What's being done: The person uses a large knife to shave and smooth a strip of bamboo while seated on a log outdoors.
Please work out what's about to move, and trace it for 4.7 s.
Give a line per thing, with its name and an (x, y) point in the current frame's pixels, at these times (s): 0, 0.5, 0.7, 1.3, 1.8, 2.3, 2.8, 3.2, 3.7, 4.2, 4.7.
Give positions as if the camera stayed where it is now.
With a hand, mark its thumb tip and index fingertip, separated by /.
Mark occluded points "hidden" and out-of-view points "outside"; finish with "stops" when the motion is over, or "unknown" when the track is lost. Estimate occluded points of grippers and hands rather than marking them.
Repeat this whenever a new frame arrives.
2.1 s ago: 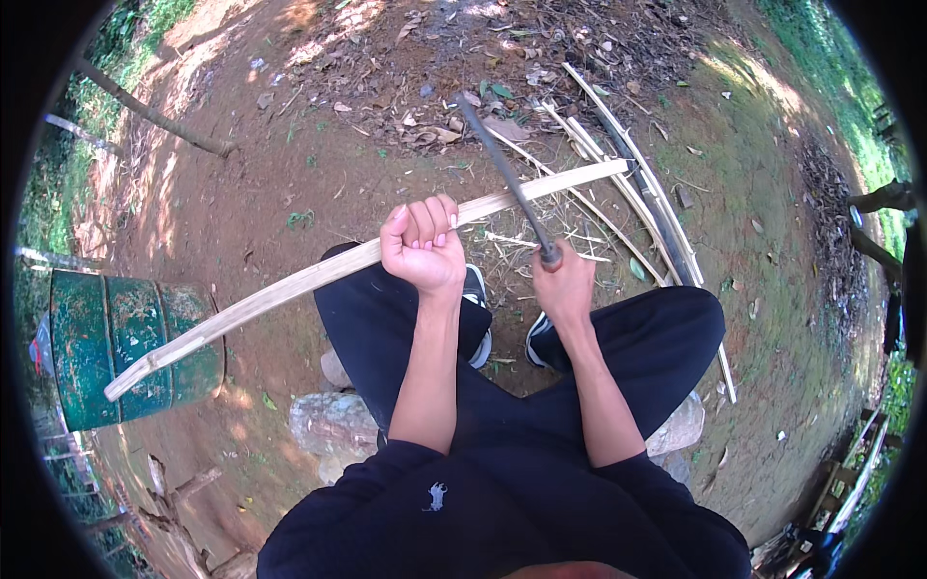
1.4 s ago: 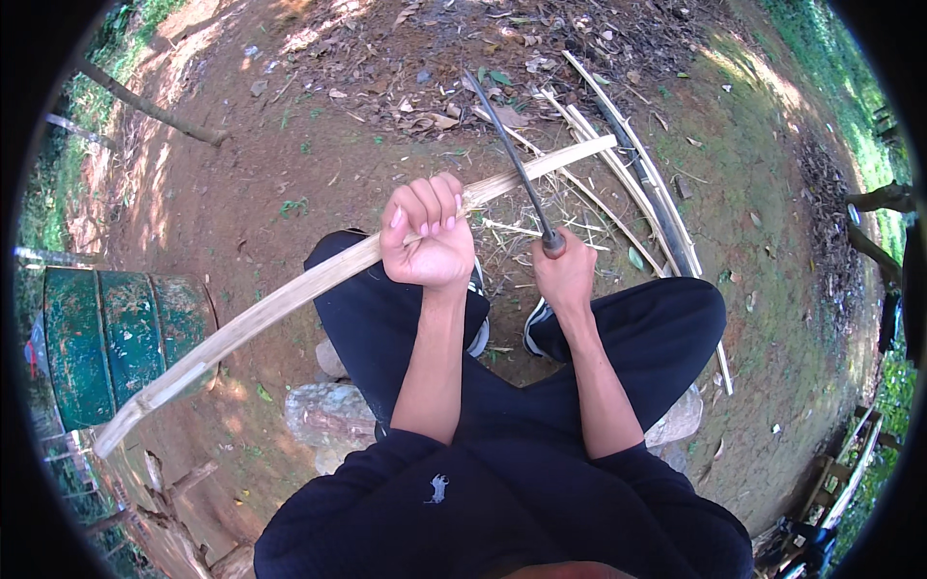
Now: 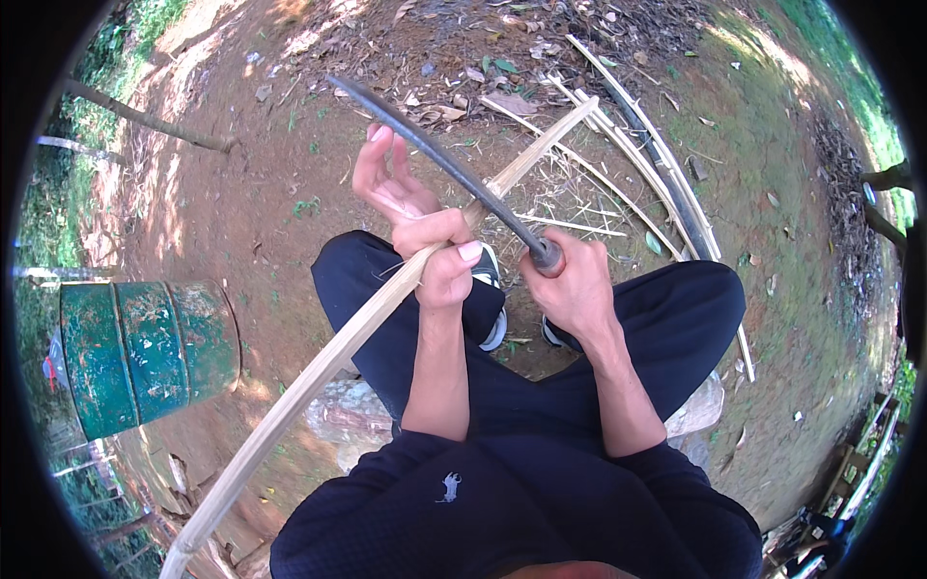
long pale bamboo strip: (420, 265) (444, 262) (449, 263) (440, 266) (445, 268) (444, 263) (396, 261) (386, 256) (377, 249) (376, 249) (369, 243)
large machete with wooden handle: (471, 184) (476, 184) (481, 180) (468, 184) (477, 178) (492, 174) (496, 172) (491, 180) (477, 188) (495, 171) (494, 174)
left hand: (478, 256)/(461, 245) (508, 250)/(490, 242) (511, 247)/(491, 240) (507, 246)/(486, 239) (508, 246)/(486, 237) (505, 256)/(482, 244) (435, 266)/(427, 254) (421, 252)/(415, 256) (399, 244)/(402, 251) (382, 231)/(402, 254) (379, 229)/(395, 251)
right hand: (531, 255)/(540, 255) (554, 242)/(560, 239) (562, 245)/(568, 240) (555, 247)/(567, 247) (557, 243)/(565, 243) (563, 241)/(574, 242) (562, 241)/(569, 242) (553, 243)/(557, 241) (545, 238)/(551, 239) (537, 236)/(542, 238) (539, 230)/(546, 237)

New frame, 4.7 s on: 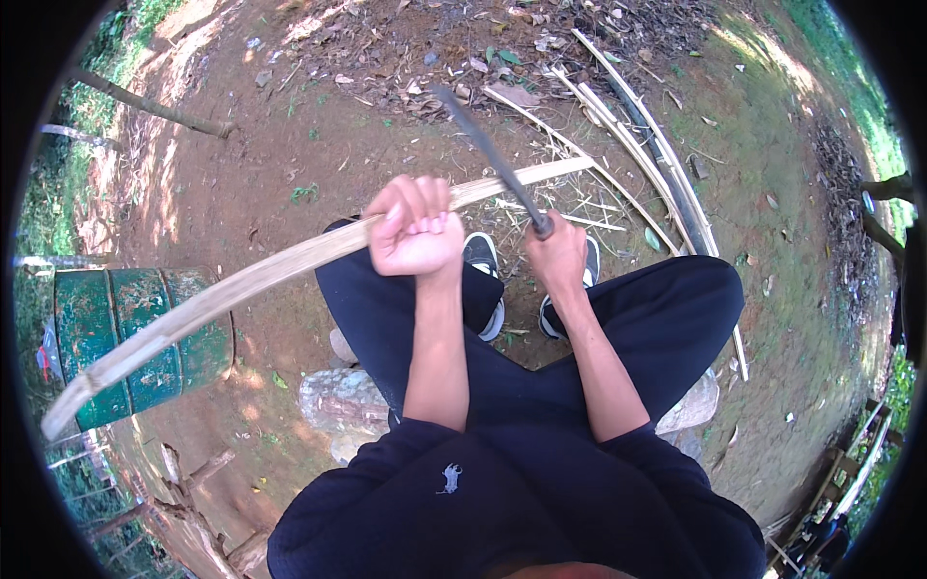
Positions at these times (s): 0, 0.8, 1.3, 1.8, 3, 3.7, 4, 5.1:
long pale bamboo strip: (377, 227) (349, 236) (364, 226) (366, 227) (377, 227) (368, 225) (358, 235) (321, 249)
large machete with wooden handle: (500, 164) (567, 158) (522, 155) (489, 173) (462, 181) (498, 150) (489, 191) (628, 126)
left hand: (388, 213)/(402, 236) (368, 218)/(387, 240) (368, 209)/(387, 234) (380, 206)/(391, 228) (391, 203)/(401, 223) (383, 204)/(391, 227) (369, 208)/(378, 229) (330, 229)/(344, 247)
right hand: (543, 221)/(550, 229) (569, 217)/(573, 216) (550, 216)/(556, 219) (538, 227)/(548, 228) (522, 234)/(534, 233) (544, 217)/(549, 214) (544, 228)/(554, 223) (608, 193)/(606, 204)

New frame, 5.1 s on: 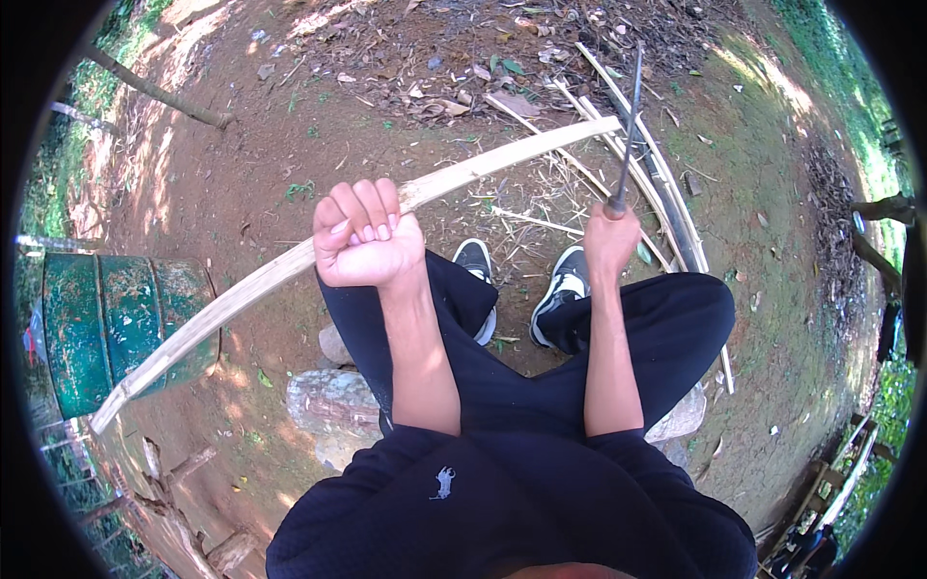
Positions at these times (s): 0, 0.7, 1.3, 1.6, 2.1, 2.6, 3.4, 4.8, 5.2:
long pale bamboo strip: (326, 243) (387, 226) (388, 219) (388, 221) (376, 227) (341, 241) (288, 267) (381, 227) (392, 232)
large machete with wooden handle: (630, 140) (470, 167) (481, 162) (474, 169) (485, 167) (508, 165) (645, 189) (554, 159) (499, 169)
left hand: (337, 223)/(348, 242) (414, 204)/(413, 223) (415, 200)/(417, 221) (413, 204)/(414, 225) (384, 216)/(390, 237) (349, 225)/(360, 246) (284, 248)/(299, 267) (426, 236)/(413, 232) (436, 245)/(423, 241)
right hand: (607, 205)/(605, 215) (526, 228)/(533, 228) (524, 226)/(534, 228) (536, 222)/(546, 225) (544, 225)/(553, 224) (558, 218)/(563, 220) (625, 224)/(625, 233) (562, 226)/(562, 227) (536, 234)/(543, 236)

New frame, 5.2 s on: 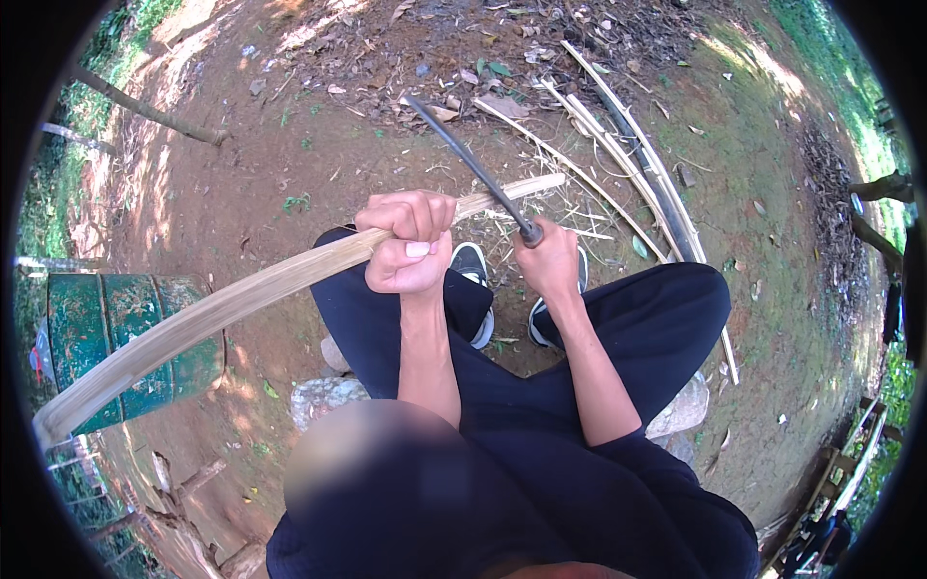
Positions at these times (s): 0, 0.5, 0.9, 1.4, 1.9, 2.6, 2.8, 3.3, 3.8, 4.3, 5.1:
long pale bamboo strip: (374, 242) (380, 244) (365, 246) (344, 253) (335, 254) (341, 245) (343, 244) (352, 241) (332, 252) (329, 247) (356, 236)
large machete with wooden handle: (482, 174) (496, 167) (475, 171) (499, 168) (514, 163) (468, 167) (464, 167) (501, 161) (545, 149) (469, 175) (584, 148)
left hand: (415, 252)/(405, 249) (410, 254)/(400, 248) (387, 262)/(384, 258) (380, 251)/(375, 254) (360, 257)/(360, 262) (357, 234)/(365, 248) (362, 238)/(368, 250) (377, 241)/(384, 249) (359, 248)/(365, 254) (348, 247)/(357, 254) (367, 205)/(379, 230)
right hand: (523, 235)/(531, 236) (532, 228)/(537, 233) (526, 233)/(531, 229) (542, 225)/(545, 226) (549, 222)/(550, 224) (520, 233)/(530, 231) (517, 233)/(526, 232) (531, 224)/(539, 226) (549, 217)/(550, 219) (521, 225)/(531, 227) (564, 215)/(565, 225)

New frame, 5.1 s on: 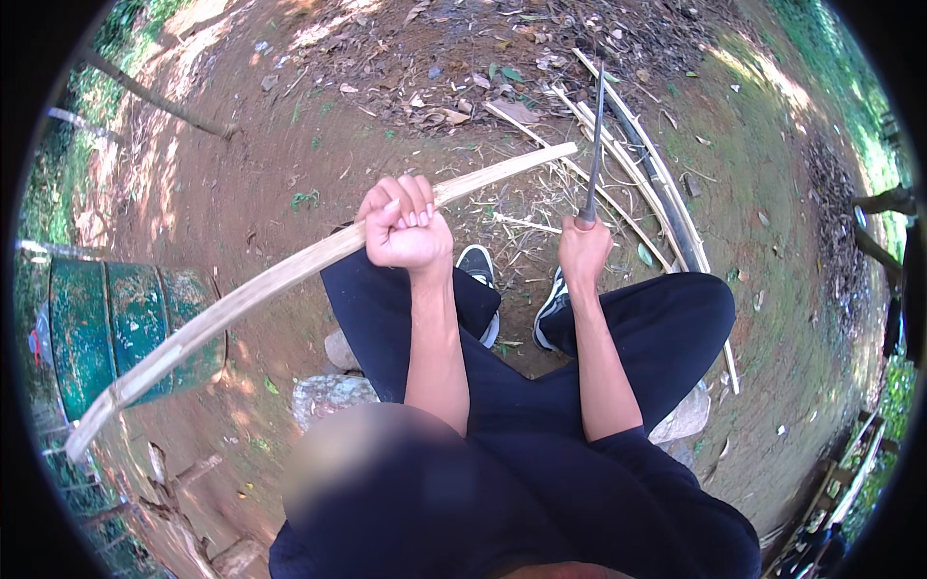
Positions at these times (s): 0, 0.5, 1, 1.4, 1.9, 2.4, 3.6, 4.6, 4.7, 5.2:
long pale bamboo strip: (371, 230) (381, 225) (390, 231) (373, 196) (456, 154) (471, 36) (435, 175) (437, 194) (431, 197) (494, 199)
large machete with wooden handle: (595, 153) (464, 176) (517, 152) (538, 144) (654, 152) (721, 188) (659, 146) (568, 145) (563, 146) (634, 166)
left hand: (383, 200)/(393, 226) (369, 173)/(411, 201) (410, 167)/(431, 204) (421, 166)/(417, 164) (450, 143)/(441, 144) (391, 38)/(406, 41) (366, 161)/(434, 183) (352, 221)/(383, 253) (353, 230)/(380, 257) (401, 196)/(415, 234)
right hand: (574, 219)/(574, 229) (512, 239)/(522, 239) (543, 221)/(550, 226) (550, 212)/(559, 227) (597, 197)/(595, 218) (652, 195)/(644, 216) (600, 185)/(591, 183) (543, 200)/(534, 216) (534, 203)/(526, 222) (577, 186)/(579, 214)

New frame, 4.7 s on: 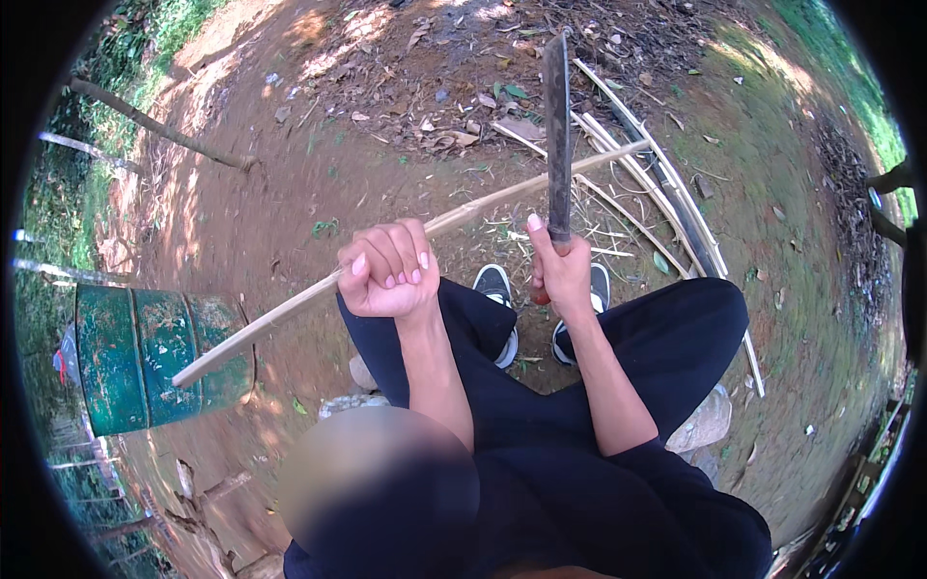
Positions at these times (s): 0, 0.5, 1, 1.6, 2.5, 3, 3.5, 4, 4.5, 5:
long pale bamboo strip: (427, 227) (492, 223) (462, 223) (485, 218) (470, 216) (472, 214) (463, 216) (429, 225) (459, 221) (444, 226)
large machete with wooden handle: (559, 164) (631, 177) (499, 184) (508, 190) (539, 158) (531, 171) (539, 170) (558, 184) (551, 172) (515, 186)
left hand: (357, 263)/(385, 285) (400, 229)/(416, 262) (378, 218)/(407, 254) (429, 208)/(451, 249) (395, 225)/(414, 267) (398, 225)/(411, 268) (390, 228)/(407, 272) (344, 248)/(362, 291) (400, 247)/(403, 274) (382, 270)/(389, 291)
right hand: (534, 222)/(530, 241) (577, 202)/(580, 229) (508, 249)/(522, 263) (534, 246)/(547, 245) (544, 227)/(551, 234) (542, 228)/(551, 236) (546, 232)/(555, 238) (562, 231)/(567, 231) (560, 236)/(564, 238) (538, 243)/(547, 243)

